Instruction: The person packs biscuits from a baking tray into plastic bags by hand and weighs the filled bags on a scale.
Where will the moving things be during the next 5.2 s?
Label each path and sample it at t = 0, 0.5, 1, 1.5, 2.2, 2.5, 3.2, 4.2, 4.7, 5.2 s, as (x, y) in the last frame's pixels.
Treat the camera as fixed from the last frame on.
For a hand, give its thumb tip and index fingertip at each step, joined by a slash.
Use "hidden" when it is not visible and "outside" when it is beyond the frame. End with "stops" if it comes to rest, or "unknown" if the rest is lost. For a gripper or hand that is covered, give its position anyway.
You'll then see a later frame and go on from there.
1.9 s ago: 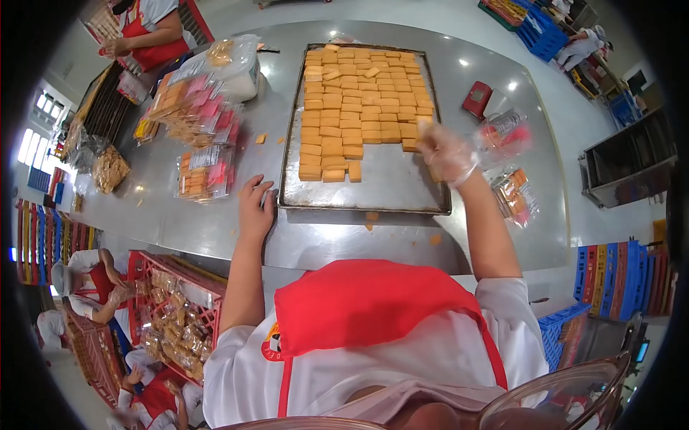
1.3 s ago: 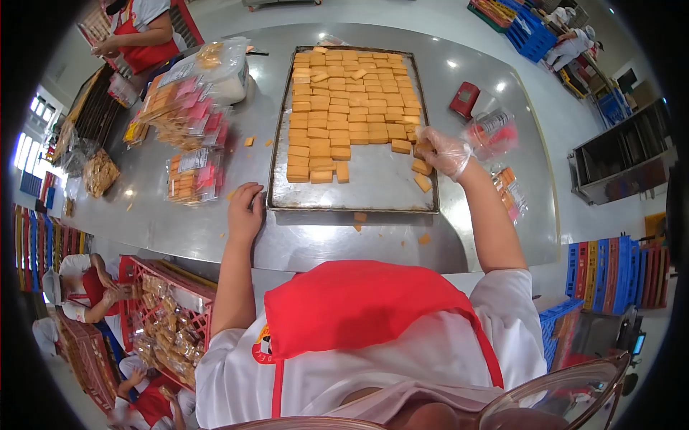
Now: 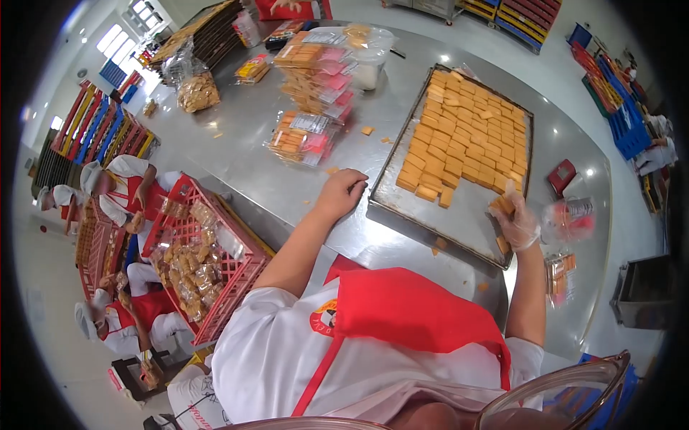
clear printed plastic bag: (570, 219) (570, 219) (570, 219) (564, 228) (547, 143) (369, 243) (394, 259) (458, 173) (432, 173) (453, 207)
stack of golden biscuits: (503, 204) (527, 211) (518, 303) (521, 306) (519, 300) (523, 286) hidden (451, 175) (419, 188) (428, 204)
left hand: (362, 185)/(363, 181) (353, 177)/(355, 174) (565, 214)/(569, 210) (581, 222)/(583, 219) (567, 135)/(578, 127) (366, 243)/(370, 238) (395, 251)/(395, 247) (399, 172)/(396, 143) (410, 176)/(434, 156) (420, 223)/(449, 215)
right hand: (494, 216)/(509, 194) (513, 218)/(539, 204) (504, 310)/(524, 296) (509, 310)/(527, 299) (509, 305)/(527, 296) (514, 294)/(535, 278) (412, 270)/(403, 254) (449, 189)/(445, 161) (417, 217)/(425, 188) (435, 213)/(441, 185)

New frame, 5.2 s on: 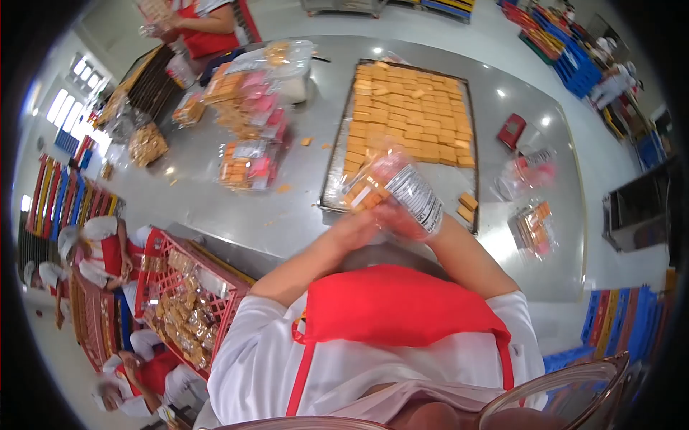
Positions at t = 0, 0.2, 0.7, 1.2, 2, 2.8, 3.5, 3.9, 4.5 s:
clear printed plastic bag: (394, 190) (407, 229) (374, 233) (360, 240) (362, 243) (362, 243) (370, 227) (362, 207) (371, 208)
stack of golden biscuits: (366, 195) (375, 232) (355, 238) (343, 239) (344, 243) (341, 245) (347, 234) (341, 222) (348, 223)
stack of golden biscuits: hidden hidden hidden (465, 188) (468, 174) (469, 159) (474, 174) (465, 177) (426, 210)
left hand: (364, 215)/(394, 199) (368, 241)/(374, 214) (348, 232)/(355, 223) (334, 228)/(349, 222) (337, 228)/(350, 224) (337, 229)/(346, 226) (346, 226)/(350, 220) (334, 214)/(339, 202) (346, 215)/(348, 204)
right hand: (372, 201)/(371, 173) (381, 230)/(375, 225) (426, 233)/(426, 224) (463, 186)/(470, 182) (467, 179)/(470, 170) (466, 169)/(471, 153) (469, 180)/(485, 165) (456, 188)/(472, 168) (425, 224)/(429, 196)

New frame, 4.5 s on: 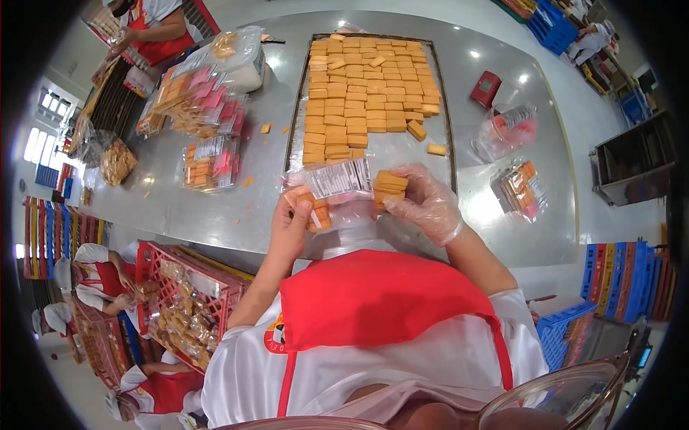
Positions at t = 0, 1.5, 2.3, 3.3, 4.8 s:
clear printed plastic bag: (334, 190) (371, 228) (355, 204) (362, 211) (234, 207)
stack of golden biscuits: (311, 210) (343, 224) (327, 212) (345, 225) hidden
stack of golden biscuits: (390, 187) (376, 227) (338, 193) (327, 195) hidden
left hand: (307, 202)/(310, 190) (350, 235)/(352, 213) (349, 216)/(344, 196) (349, 207)/(335, 176) (224, 206)/(236, 185)
right hand: (391, 203)/(392, 170) (392, 227)/(382, 224) (373, 199)/(361, 189) (366, 212)/(355, 183) (379, 153)/(389, 149)

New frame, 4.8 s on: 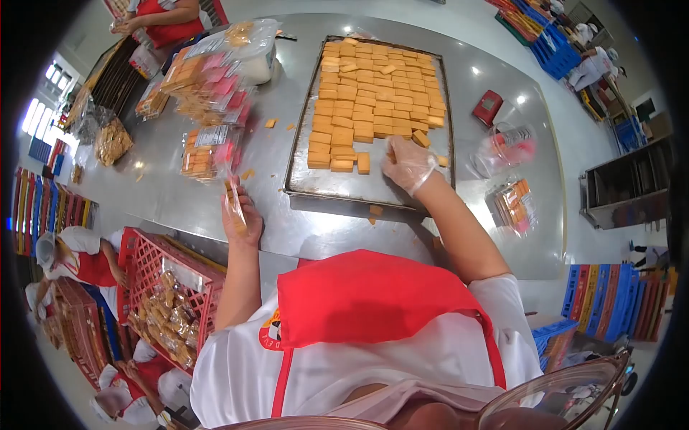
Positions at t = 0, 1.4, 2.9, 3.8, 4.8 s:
clear printed plastic bag: (233, 199) (299, 177) (331, 195) (230, 198) (238, 199)
stack of golden biscuits: (392, 154) (401, 142) (320, 170) hidden hidden
left hand: (222, 196)/(236, 177) (283, 189)/(256, 157) (283, 180)/(317, 164) (209, 213)/(215, 195) (217, 211)/(226, 194)
right hand: (385, 159)/(395, 155) (384, 152)/(400, 131) (331, 235)/(317, 214) (413, 142)/(422, 140) (422, 150)/(427, 139)

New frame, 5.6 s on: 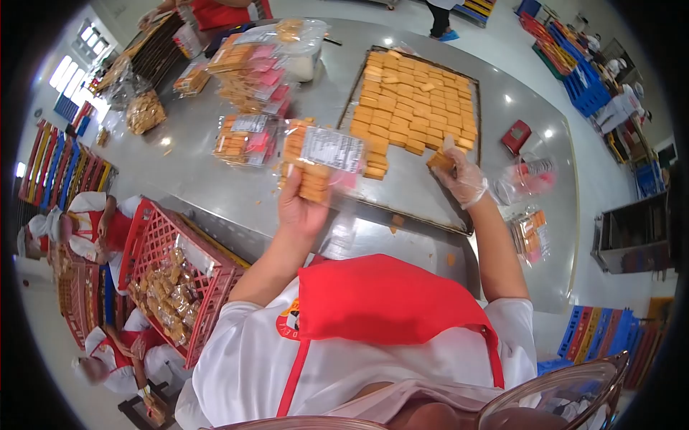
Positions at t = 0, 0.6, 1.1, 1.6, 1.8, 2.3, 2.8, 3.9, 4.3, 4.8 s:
clear printed plastic bag: (321, 159) (323, 158) (327, 156) (359, 159) (376, 165) (376, 168) (373, 162) (374, 188) (374, 209) (367, 195)
stack of golden biscuits: (441, 162) (455, 155) (462, 152) (408, 175) (424, 164) hidden hidden hidden hidden hidden
left hand: (292, 171)/(300, 151) (291, 166)/(306, 148) (299, 164)/(310, 144) (329, 163)/(340, 137) (347, 177)/(358, 147) (353, 178)/(366, 155) (354, 178)/(363, 150) (355, 188)/(355, 166) (362, 200)/(361, 180) (360, 198)/(353, 177)
right hand: (436, 172)/(446, 153) (447, 162)/(463, 143) (453, 160)/(472, 142) (392, 197)/(407, 156) (404, 185)/(426, 150) (423, 160)/(424, 141) (400, 175)/(400, 145) (407, 207)/(396, 202) (411, 209)/(391, 202) (400, 202)/(394, 181)

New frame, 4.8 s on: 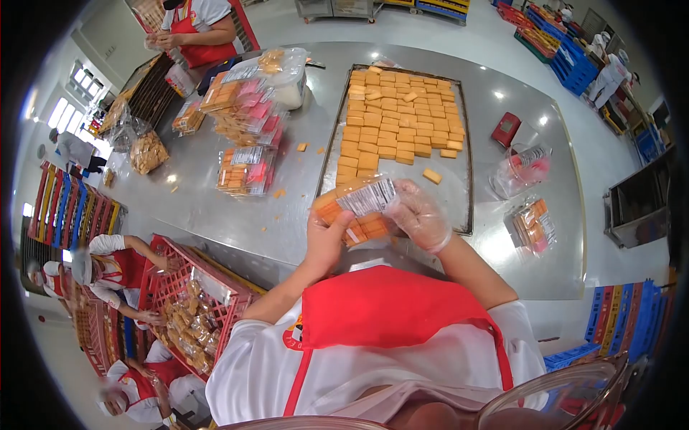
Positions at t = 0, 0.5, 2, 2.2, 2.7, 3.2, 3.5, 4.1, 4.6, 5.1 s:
clear printed plastic bag: (358, 210) (357, 216) (364, 220) (358, 230) (355, 212) (364, 217) (374, 257) (393, 252) (392, 269) (386, 196)
left hand: (353, 213)/(344, 195) (322, 208)/(342, 196) (313, 208)/(373, 224) (323, 216)/(353, 206) (333, 209)/(314, 176) (358, 226)/(327, 182) (330, 220)/(372, 215) (358, 237)/(364, 230) (385, 241)/(378, 244) (323, 193)/(351, 158)
right hand: (388, 212)/(381, 193) (384, 231)/(383, 223) (396, 245)/(383, 241) (396, 240)/(384, 227) (387, 249)/(380, 227) (395, 221)/(386, 211) (397, 273)/(391, 266) (408, 244)/(394, 227) (395, 269)/(396, 265) (414, 181)/(406, 200)

